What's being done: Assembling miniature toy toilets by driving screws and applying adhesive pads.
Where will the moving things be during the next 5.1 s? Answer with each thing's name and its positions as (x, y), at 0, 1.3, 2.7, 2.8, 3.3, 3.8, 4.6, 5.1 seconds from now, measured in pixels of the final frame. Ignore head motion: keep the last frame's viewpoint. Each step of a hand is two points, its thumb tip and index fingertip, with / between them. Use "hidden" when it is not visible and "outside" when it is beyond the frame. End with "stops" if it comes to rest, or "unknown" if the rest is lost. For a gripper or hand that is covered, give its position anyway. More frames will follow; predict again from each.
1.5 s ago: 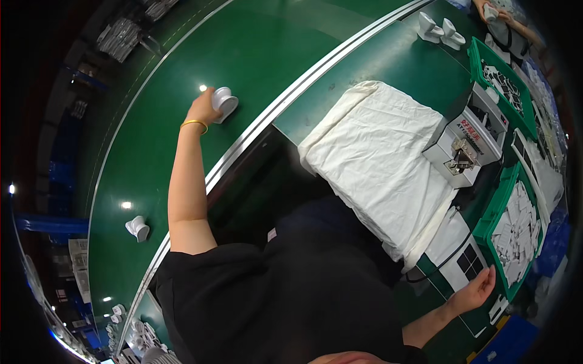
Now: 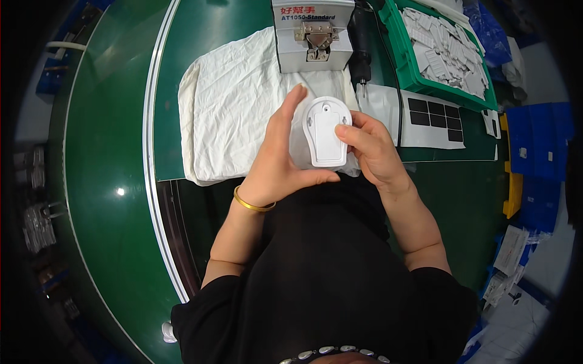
white miniature toy toilet: (326, 133) (318, 153) (319, 156) (321, 156) (319, 158) (317, 157) (274, 179) (252, 126)
black electric screwdriver: (361, 47) outside (413, 107) (420, 111) (417, 119) (409, 123) (399, 42) (377, 59)
left hand: (334, 168)/(301, 90) (333, 189)/(321, 123) (334, 185)/(342, 158) (334, 184)/(342, 158) (333, 185)/(341, 158) (335, 185)/(341, 157) (318, 190)/(294, 115) (264, 111)/(317, 113)
right hand: (342, 125)/(328, 116) outside (352, 127)/(383, 41) (348, 137)/(379, 54) (347, 131)/(380, 61) (342, 128)/(373, 74) (380, 35)/(387, 35) (365, 52)/(375, 42)

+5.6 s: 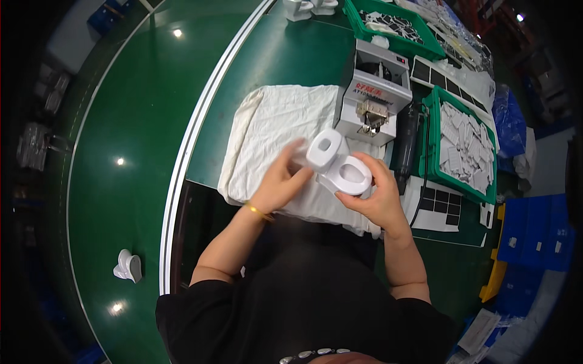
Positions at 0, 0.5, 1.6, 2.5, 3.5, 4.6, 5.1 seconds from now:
white miniature toy toilet: (338, 164) (299, 51) (293, 6) hidden hidden hidden hidden
white miniature toy toilet: (128, 266) (128, 266) (131, 245) (361, 206) (351, 218) (354, 219) (356, 220)
black electric screwdriver: (406, 141) (406, 141) (406, 141) (406, 141) (412, 147) (428, 217) (414, 221)
left hand: (310, 167)/(311, 142) (297, 60)/(274, 43) (143, 261)/(121, 233) (351, 207)/(353, 182) (344, 237)/(360, 208) (346, 238)/(361, 216) (347, 238)/(362, 217)
right hand: (341, 194)/(356, 155) (338, 171)/(356, 141) (353, 168)/(355, 154) (365, 206)/(363, 182) (407, 139)/(411, 135) (473, 294)/(431, 165) (403, 228)/(415, 171)

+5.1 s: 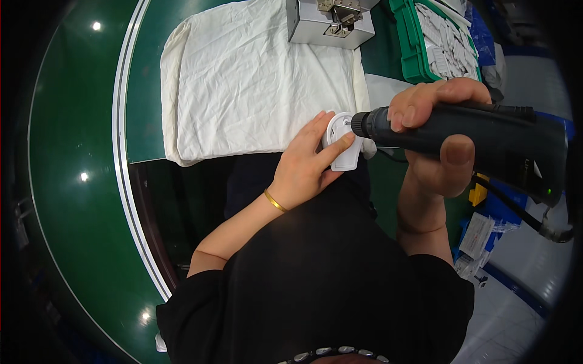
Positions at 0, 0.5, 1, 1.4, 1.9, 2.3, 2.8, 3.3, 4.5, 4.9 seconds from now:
white miniature toy toilet: (343, 142) (343, 142) (342, 142) (344, 144) (310, 119) (326, 111) (401, 27) (357, 57) outside outside
black electric screwdriver: (460, 138) (456, 134) (459, 106) (403, 35) (377, 46) (385, 45) stops
left hand: (338, 166)/(353, 137) (339, 166)/(353, 135) (336, 165)/(351, 134) (345, 172)/(321, 98) (270, 85)/(321, 91) (284, 90)/(335, 109) (313, 96)/(313, 84) (352, 117)/(296, 26) outside outside
right hand: (460, 154)/(437, 66) (450, 146)/(422, 61) (449, 119)/(425, 51) (385, 22)/(391, 22) (371, 29)/(385, 22) (335, 101)/(325, 76) outside (347, 71)/(338, 59) (376, 112)/(379, 80) (395, 103)/(394, 93)

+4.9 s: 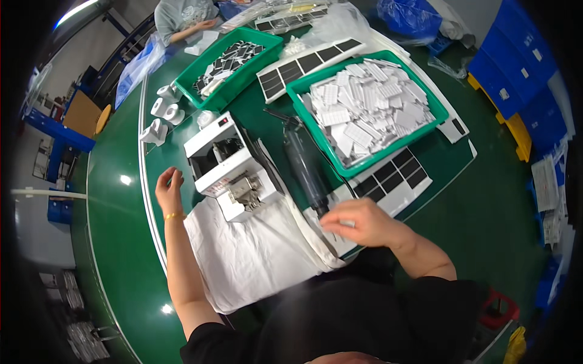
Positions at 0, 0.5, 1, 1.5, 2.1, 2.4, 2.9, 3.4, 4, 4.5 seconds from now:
black adhesive pad: hidden hidden (371, 204) (376, 208) (399, 188) (405, 154) (379, 197) (366, 228) (365, 229) (349, 221)
white ribbed plastic cover: hidden hidden hidden hidden hidden (372, 176) (359, 223) (362, 225) (362, 226) (352, 212)
left hand: (177, 171)/(174, 168) (278, 225)/(277, 220) (360, 209)/(363, 194) (361, 219)/(359, 190) (353, 140)/(345, 126) (361, 178)/(357, 170) (354, 240)/(345, 216) (358, 244)/(346, 219) (358, 245)/(350, 221) (341, 227)/(336, 216)
right hand: (328, 231)/(325, 222) (369, 175)/(372, 174) (377, 203)/(377, 190) (384, 207)/(389, 201) (401, 196)/(409, 190) (393, 194)/(405, 164) (384, 207)/(389, 193) (370, 227)/(381, 204) (368, 231)/(382, 213) (362, 224)/(365, 216)

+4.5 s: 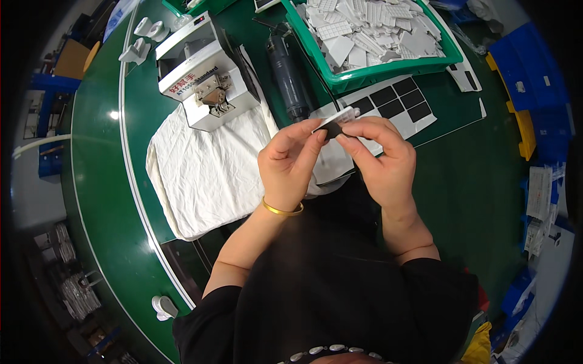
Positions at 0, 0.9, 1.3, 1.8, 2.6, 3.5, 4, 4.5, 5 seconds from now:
black adhesive pad: (332, 130) (335, 132) outside hidden hidden hidden hidden hidden hidden
white ribbed plastic cover: (336, 120) (333, 127) outside hidden hidden hidden hidden hidden hidden
black adhesive pad: hidden hidden hidden hidden (420, 110) (390, 76) (341, 130) (333, 138) (334, 138)
white ribbed plastic cover: hidden hidden hidden hidden hidden (353, 122) (323, 133) (330, 135) (330, 135)
left hand: (321, 137)/(317, 122) (313, 133)/(313, 119) outside (356, 103)/(362, 100) (362, 103)/(360, 99) (344, 147)/(345, 118) (327, 151)/(313, 118) (328, 156)/(315, 122) (330, 155)/(317, 123)
right hand: (347, 138)/(352, 127) (349, 127)/(350, 117) (380, 88)/(375, 73) (386, 89)/(386, 86) (409, 112)/(421, 95) (366, 115)/(392, 76) (348, 143)/(355, 123) (339, 140)/(348, 125) (340, 138)/(349, 125)

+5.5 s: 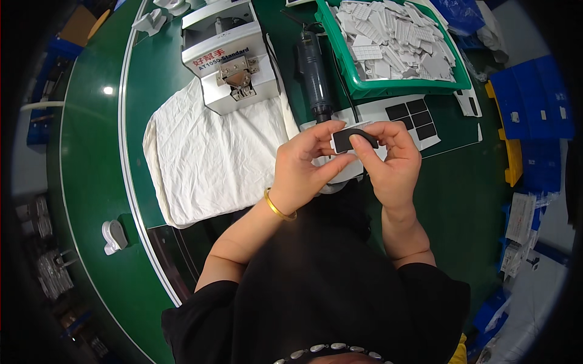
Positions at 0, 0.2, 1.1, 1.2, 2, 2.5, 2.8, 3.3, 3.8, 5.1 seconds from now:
white miniature toy toilet: (114, 237) (114, 237) (114, 237) (114, 237) (114, 237) (100, 215) (99, 244) (260, 175) (287, 187) (299, 186)
black electric screwdriver: (313, 74) (313, 74) (313, 74) (313, 74) (313, 74) (322, 77) (337, 68) (289, 128) (229, 7) (282, 183)
black adhesive pad: (353, 139) (343, 134) (332, 131) (331, 132) hidden hidden hidden hidden hidden hidden
white ribbed plastic cover: (350, 136) (347, 124) (331, 126) (331, 130) hidden hidden hidden hidden hidden hidden
left hand: (348, 154)/(340, 123) (332, 139)/(330, 123) (316, 136)/(315, 122) (317, 135)/(315, 118) (122, 169)/(102, 151) (115, 195)/(104, 186) (132, 185)/(128, 156) (262, 211)/(216, 144) (286, 213)/(275, 168) (293, 212)/(292, 185)
right hand: (357, 141)/(367, 130) (352, 142)/(357, 130) (352, 120)/(363, 116) (344, 122)/(346, 122) (269, 7)/(275, 14) (310, 77)/(329, 66) (326, 64)/(326, 54) (262, 179)/(267, 134) outside (235, 186)/(242, 115)

